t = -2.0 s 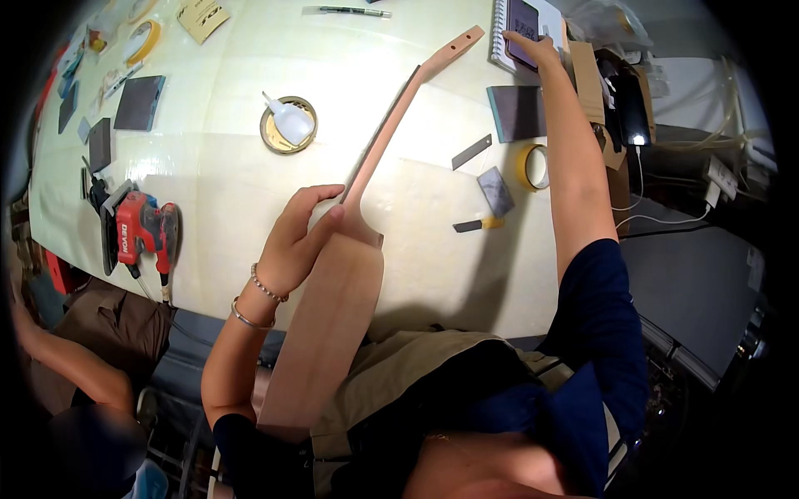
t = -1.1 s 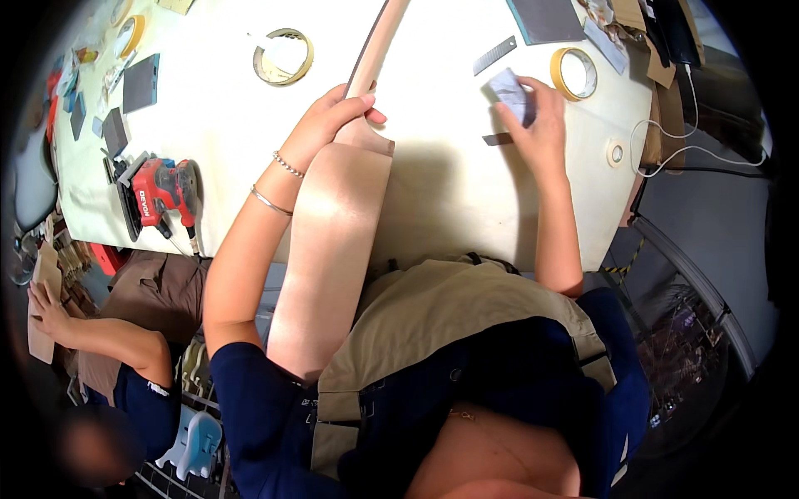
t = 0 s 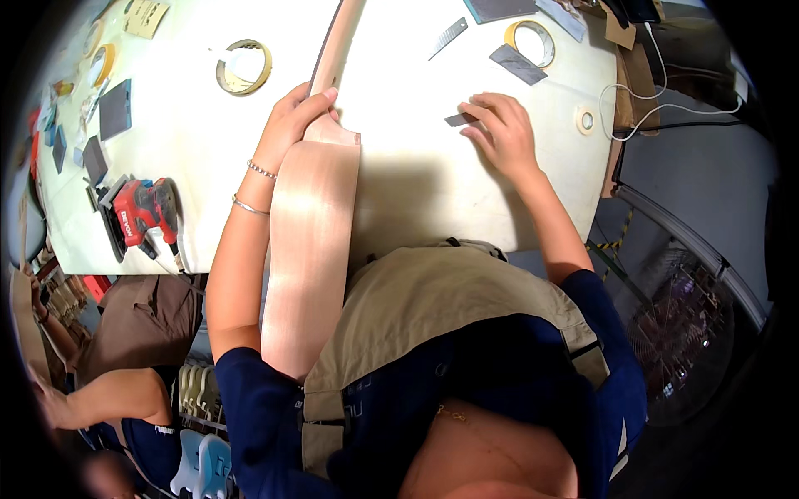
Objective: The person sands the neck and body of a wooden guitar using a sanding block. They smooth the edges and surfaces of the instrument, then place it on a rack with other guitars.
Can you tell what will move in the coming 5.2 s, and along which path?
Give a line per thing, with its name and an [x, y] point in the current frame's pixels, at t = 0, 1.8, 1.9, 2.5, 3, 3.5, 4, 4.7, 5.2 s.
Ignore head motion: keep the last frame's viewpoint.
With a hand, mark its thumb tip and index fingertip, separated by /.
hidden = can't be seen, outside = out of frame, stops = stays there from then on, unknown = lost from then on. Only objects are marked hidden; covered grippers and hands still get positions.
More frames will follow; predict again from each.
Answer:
unfinished wooden guitar: [317, 165] [383, 185] [381, 187] [379, 212] [378, 208] [374, 218] [374, 218] [381, 219] [380, 219]
scraper blade with yellow taped handle: [469, 117] [432, 280] [428, 280] [378, 296] [375, 289] [372, 289] [373, 291] [380, 284] [382, 282]
left hand: [333, 89]/[339, 89] [392, 248]/[416, 240] [399, 251]/[422, 250] [387, 247]/[372, 227] [386, 247]/[373, 228] [392, 252]/[376, 230] [379, 249]/[377, 230] [391, 248]/[376, 228] [385, 247]/[368, 223]
right hand: [470, 127]/[472, 108] [443, 239]/[438, 228] [439, 240]/[434, 229] [406, 251]/[392, 258] [402, 246]/[389, 250] [401, 250]/[390, 249] [401, 245]/[387, 248] [409, 246]/[403, 249] [410, 241]/[405, 242]

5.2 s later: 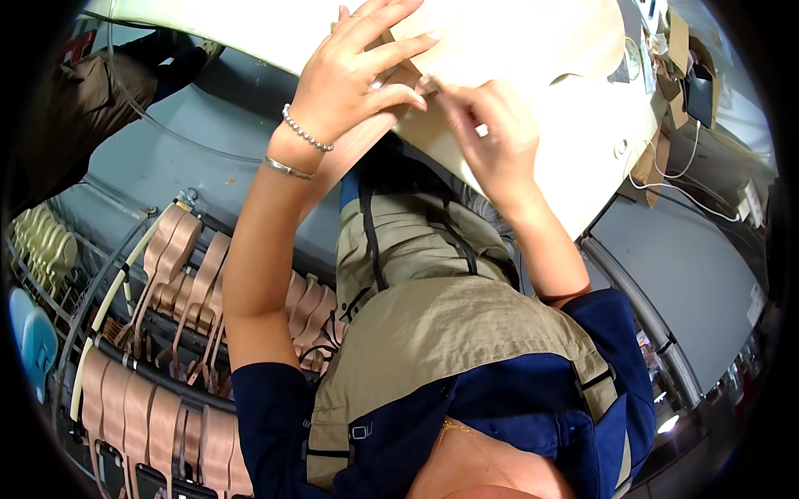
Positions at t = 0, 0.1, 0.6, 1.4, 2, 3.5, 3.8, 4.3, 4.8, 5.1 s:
unfinished wooden guitar: [452, 40] [453, 41] [458, 42] [456, 43] [456, 45] [456, 42] [455, 42] [458, 44] [450, 53] [426, 22]
scraper blade with yellow taped handle: [432, 85] [430, 82] [436, 82] [420, 93] [415, 95] [432, 77] [428, 82] [432, 81] [564, 141] [555, 163]
left hand: [416, 84]/[431, 33] [417, 85]/[430, 33] [414, 88]/[437, 33] [418, 78]/[435, 28] [425, 92]/[438, 28] [418, 85]/[439, 30] [420, 83]/[438, 29] [431, 81]/[446, 31] [413, 199]/[421, 180] [273, 141]/[317, 118]
right hand: [451, 100]/[453, 91] [446, 101]/[446, 94] [449, 107]/[446, 93] [442, 117]/[437, 102] [438, 115]/[435, 95] [446, 97]/[438, 78] [447, 102]/[436, 86] [455, 109]/[448, 90] [571, 155]/[583, 144] [550, 134]/[567, 122]

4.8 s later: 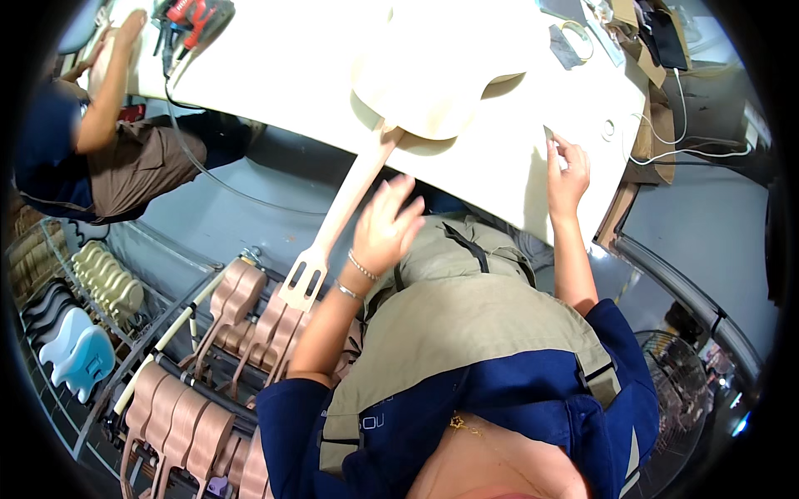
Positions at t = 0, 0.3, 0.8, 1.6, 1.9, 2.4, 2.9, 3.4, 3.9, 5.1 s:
unfinished wooden guitar: [412, 97] [394, 78] [321, 107] [345, 72] [338, 68] [380, 77] [387, 82] [360, 80] [357, 90] [516, 132]
small gray sanding block: [563, 49] [563, 49] [550, 34] [471, 12] [477, 35] [542, 87] [544, 84] [504, 63] [514, 73] [550, 199]
scraper blade with yellow taped handle: [553, 141] [577, 179] [577, 170] [576, 154] stops
left hand: [414, 219]/[417, 202] [303, 191]/[336, 171] [110, 312]/[138, 258] unknown
right hand: [547, 147]/[554, 133] [527, 136]/[540, 121] [543, 29]/[556, 28] [394, 64]/[382, 20] [409, 72]/[403, 12] [451, 98]/[444, 47] [448, 108]/[449, 56] [441, 108]/[437, 56] [435, 117]/[435, 60] [514, 201]/[506, 176]

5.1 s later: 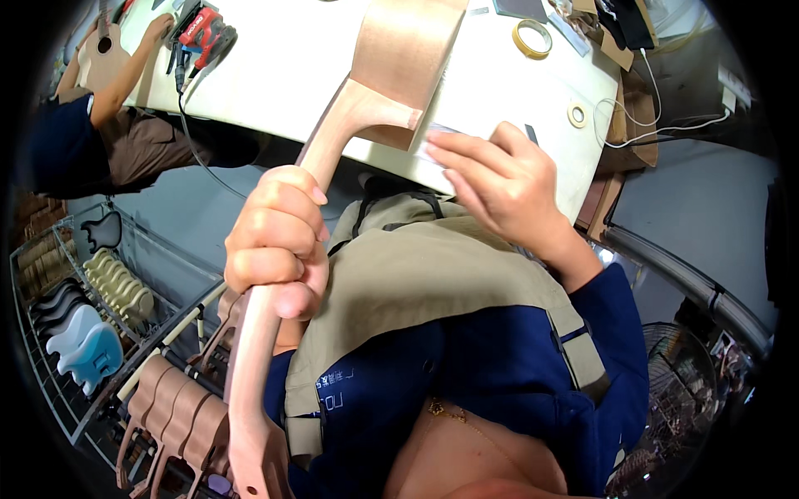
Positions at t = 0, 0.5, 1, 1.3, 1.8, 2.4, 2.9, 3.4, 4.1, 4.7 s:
unfinished wooden guitar: [381, 90] [355, 84] [353, 81] [348, 84] [348, 80] [344, 80] [347, 78] stops
small gray sanding block: [442, 141] [404, 121] [394, 121] [412, 129] [395, 126] [388, 117] [401, 122] [417, 118] [414, 115] [470, 125]
left hand: [285, 329]/[296, 266] [280, 317]/[284, 258] [271, 322]/[282, 253] [271, 319]/[282, 253] [274, 302]/[278, 252] [264, 310]/[273, 251] [269, 302]/[274, 250] [269, 316]/[277, 256] [260, 309]/[271, 252] [265, 294]/[269, 248]
right hand: [452, 168]/[437, 145] [427, 150]/[405, 127] [429, 151]/[403, 127] [443, 159]/[419, 137] [419, 150]/[398, 124] [426, 137]/[396, 116] [422, 145]/[412, 124] [432, 125]/[422, 115] [426, 121]/[416, 111] [488, 120]/[479, 114]

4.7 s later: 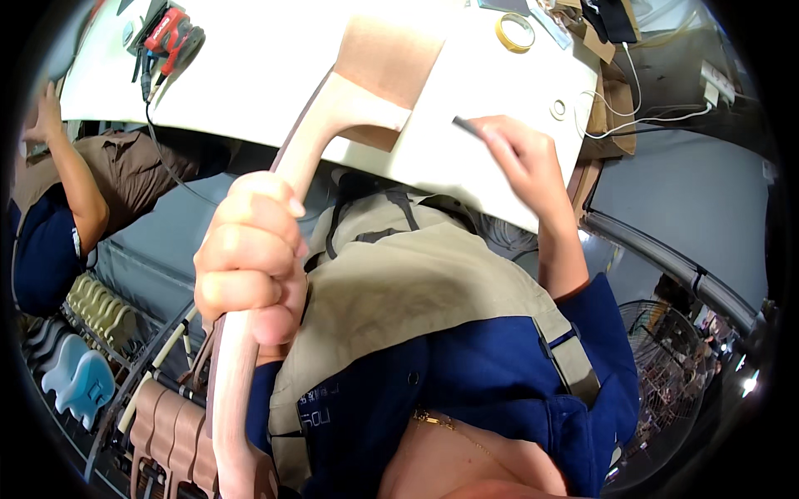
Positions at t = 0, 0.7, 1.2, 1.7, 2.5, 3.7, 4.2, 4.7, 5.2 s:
unfinished wooden guitar: [368, 85] [356, 112] [348, 126] [349, 125] [346, 128] stops
small gray sanding block: [468, 127] [529, 65] stops
scraper blade with yellow taped handle: hidden [510, 123] [394, 147] [391, 151] [394, 155] [391, 158] [387, 168] [383, 182] [384, 160]
left hand: [293, 346]/[281, 287] [267, 329]/[274, 278] [287, 319]/[285, 289] [286, 313]/[281, 286] [292, 303]/[284, 287] [289, 301]/[282, 283] [290, 308]/[281, 281] [297, 301]/[285, 280] [296, 300]/[284, 279]
right hand: [486, 122]/[476, 115] [497, 129]/[500, 124] [406, 156]/[412, 152] [418, 163]/[415, 164] [415, 158]/[421, 158] [410, 167]/[415, 167] [411, 179]/[407, 174] [415, 179]/[408, 176] [419, 169]/[409, 162]

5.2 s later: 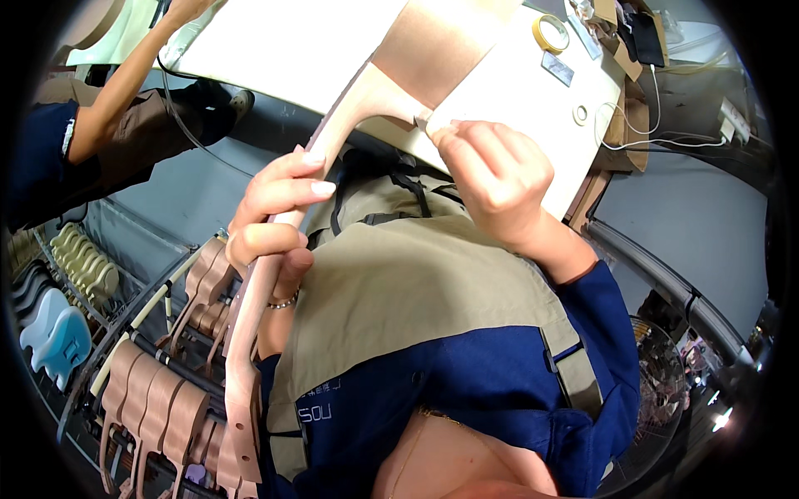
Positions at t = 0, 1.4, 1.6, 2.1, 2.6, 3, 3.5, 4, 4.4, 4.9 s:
unfinished wooden guitar: [397, 79] [412, 36] [429, 26] [437, 35] [365, 55] [382, 20] [450, 52] [409, 57] [414, 52] [407, 42]
small gray sanding block: [557, 69] [557, 69] [557, 69] [557, 69] [557, 69] [563, 62] [577, 66] [490, 116] [443, 98] [477, 116]
scraper blade with yellow taped handle: [423, 125] [523, 130] [527, 106] [530, 114] [546, 75] [558, 102] stops
left hand: [315, 258]/[301, 235] outside outside [372, 40]/outside [292, 13]/outside [274, 31]/outside [409, 73]/[383, 26] [374, 75]/[341, 41] [387, 73]/[361, 43] [380, 64]/[351, 38]
right hand: [457, 140]/[451, 131] [524, 121]/[525, 106] [525, 98]/[521, 84] [526, 104]/[525, 91] [550, 60]/[544, 52] [561, 79]/[564, 69] [566, 69]/[573, 58] [470, 147]/[480, 101] [427, 137]/[420, 96] [454, 147]/[450, 104]

